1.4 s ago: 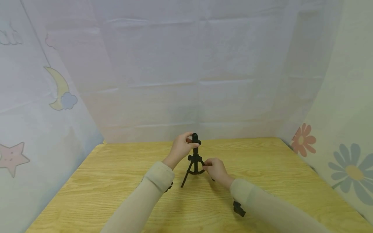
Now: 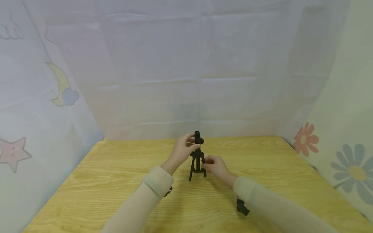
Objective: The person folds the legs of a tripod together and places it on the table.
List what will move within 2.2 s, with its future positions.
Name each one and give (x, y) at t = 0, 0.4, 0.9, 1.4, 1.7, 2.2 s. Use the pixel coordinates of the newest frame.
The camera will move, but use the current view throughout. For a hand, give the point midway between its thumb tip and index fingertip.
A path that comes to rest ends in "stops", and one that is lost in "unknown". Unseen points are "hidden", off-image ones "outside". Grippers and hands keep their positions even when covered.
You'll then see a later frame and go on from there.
left hand: (202, 139) (196, 152) (199, 162) stops
right hand: (206, 165) (211, 170) (209, 175) stops

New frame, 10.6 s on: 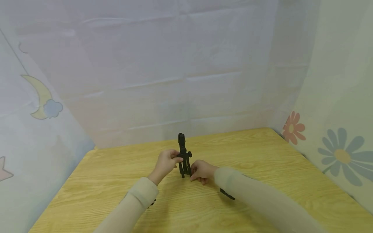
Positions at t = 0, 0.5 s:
black mini tripod: (184, 155) (191, 154)

